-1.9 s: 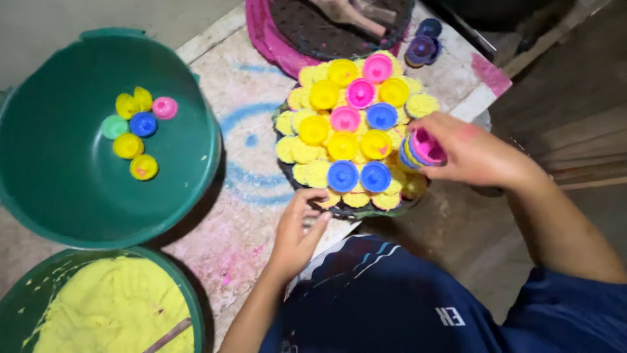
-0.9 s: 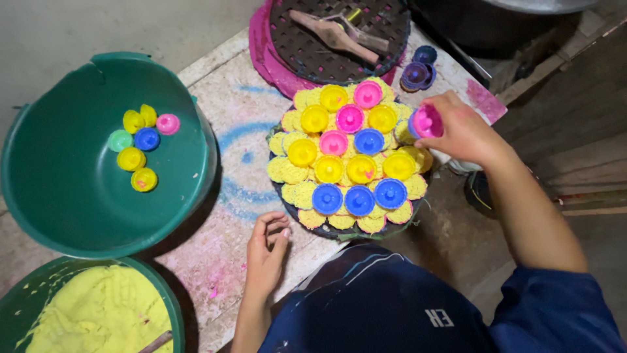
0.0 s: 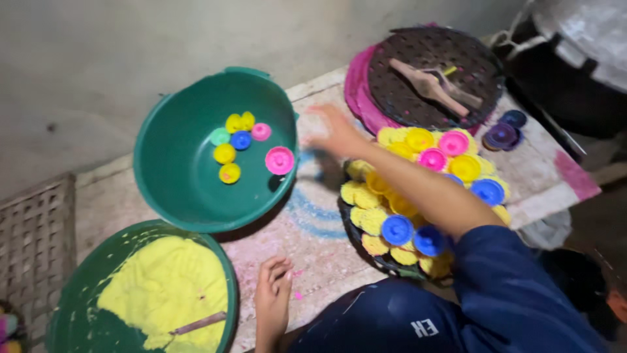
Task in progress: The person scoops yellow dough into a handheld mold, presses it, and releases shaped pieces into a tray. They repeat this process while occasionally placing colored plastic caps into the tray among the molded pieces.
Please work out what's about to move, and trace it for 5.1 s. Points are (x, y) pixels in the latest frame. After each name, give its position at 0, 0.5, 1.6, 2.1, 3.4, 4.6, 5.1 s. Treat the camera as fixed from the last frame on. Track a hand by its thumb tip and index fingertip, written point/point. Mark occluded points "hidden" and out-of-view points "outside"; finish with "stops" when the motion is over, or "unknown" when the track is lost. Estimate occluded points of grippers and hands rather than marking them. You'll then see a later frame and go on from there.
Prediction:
wooden-handled dough press with brass barrel: (429, 85) (462, 87) outside outside outside outside outside
wooden dough spatula: (199, 325) (199, 325) (199, 325) (199, 325) hidden (125, 348) (106, 351)
left hand: (289, 277)/(283, 261) (308, 269)/(303, 254) outside outside outside outside outside
right hand: (306, 143)/(307, 110) (472, 112)/(491, 94) outside/(417, 324) (114, 349)/(75, 341) (156, 351)/(154, 344) outside outside

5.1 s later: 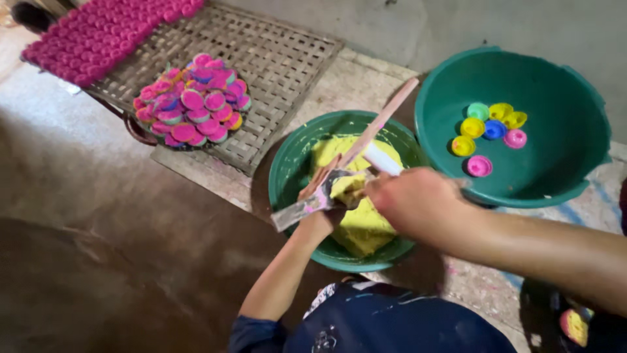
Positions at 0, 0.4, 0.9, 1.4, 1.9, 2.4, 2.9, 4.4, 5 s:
wooden-handled dough press with brass barrel: (340, 179) (330, 187) (312, 168) (318, 153) (376, 172) outside outside outside outside
wooden dough spatula: (370, 188) (369, 196) (367, 179) (358, 181) (398, 204) stops
left hand: (363, 195)/(342, 162) (342, 199)/(338, 167) (327, 175)/(313, 153) (331, 178)/(315, 148) (366, 206)/(374, 198) outside outside outside outside
right hand: (390, 201)/(388, 192) (407, 210)/(399, 201) (394, 200)/(376, 174) (367, 196)/(361, 175) (427, 195)/(444, 145) outside outside outside outside

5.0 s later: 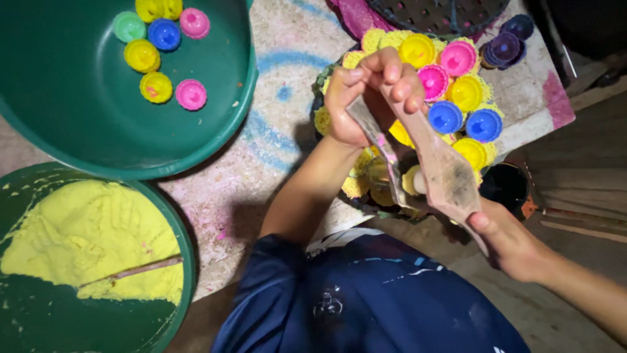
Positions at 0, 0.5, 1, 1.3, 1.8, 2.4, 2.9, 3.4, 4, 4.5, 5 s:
wooden-handled dough press with brass barrel: (433, 172) (446, 160) (457, 153) (496, 141) (497, 149) (514, 110) (499, 119) (530, 112) (552, 109) (555, 118) (547, 119)
left hand: (358, 70)/(387, 82) (370, 59)/(401, 73) (367, 165)/(366, 115) (377, 197)/(374, 147) (382, 188)/(370, 136) (376, 135)/(383, 131) (382, 124)/(394, 115) (373, 130)/(361, 118) (365, 116)/(356, 111) (370, 120)/(355, 110) (355, 95)/(357, 97)
right hand: (478, 213)/(444, 211) (485, 204)/(462, 197) (501, 201)/(464, 178) (548, 204)/(487, 177) (543, 210)/(475, 177) (582, 171)/(501, 152) (568, 170)/(479, 154) (599, 172)/(507, 154) (612, 175)/(516, 154) (609, 180)/(517, 142) (597, 179)/(506, 144)

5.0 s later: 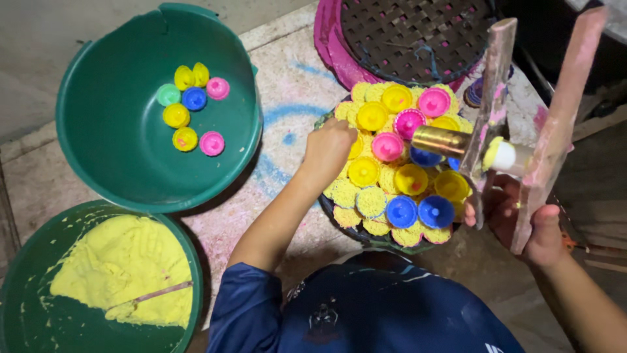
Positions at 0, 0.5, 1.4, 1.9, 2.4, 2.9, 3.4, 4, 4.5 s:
wooden-handled dough press with brass barrel: (509, 157) (510, 155) (405, 173) (377, 143) (365, 144) (368, 142) (365, 137) (382, 136) (406, 120)
left hand: (347, 141)/(349, 142) (360, 168)/(368, 168) (289, 119)/(361, 77) (272, 107)/(293, 103) (268, 110)/(289, 114) (272, 103)/(293, 109) (270, 97)/(291, 105) (318, 123)/(339, 126) (353, 215)/(339, 183)
right hand: (559, 211)/(481, 180) (557, 209)/(472, 177) (459, 175)/(432, 206) (420, 137)/(441, 182) (393, 153)/(423, 182) (394, 149)/(420, 177) (392, 145)/(406, 169) (412, 150)/(420, 167) (450, 157)/(436, 157)

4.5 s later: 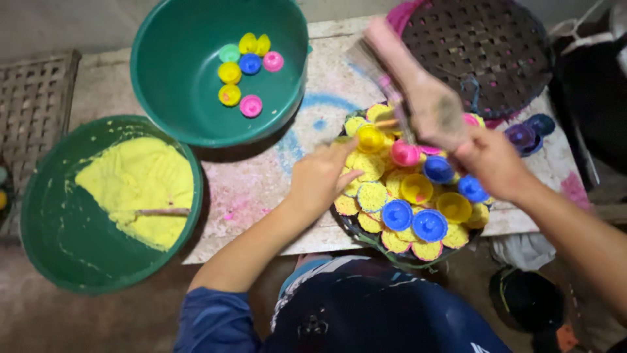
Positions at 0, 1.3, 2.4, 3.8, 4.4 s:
wooden-handled dough press with brass barrel: (429, 110) outside outside (38, 259) (8, 267)
wooden dough spatula: (162, 212) hidden hidden (89, 240) (70, 248)
left hand: (358, 176)/(354, 142) outside/(33, 328) outside (70, 269)/(21, 248) (23, 272)/outside
right hand: (457, 147)/(448, 154) outside (99, 253)/(104, 250) (29, 279)/(15, 274) (2, 286)/outside

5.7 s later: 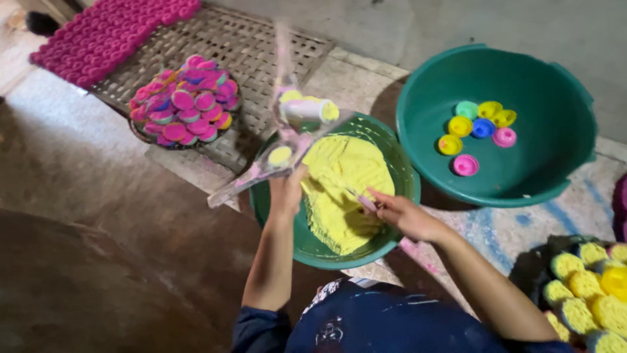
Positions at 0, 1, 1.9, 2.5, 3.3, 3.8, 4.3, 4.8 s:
wooden-handled dough press with brass barrel: (287, 142) outside outside outside outside outside outside outside
wooden dough spatula: (364, 202) (391, 188) stops
left hand: (305, 165)/(300, 149) outside outside outside outside outside outside outside
right hand: (377, 214)/(364, 188) outside outside outside outside outside outside outside

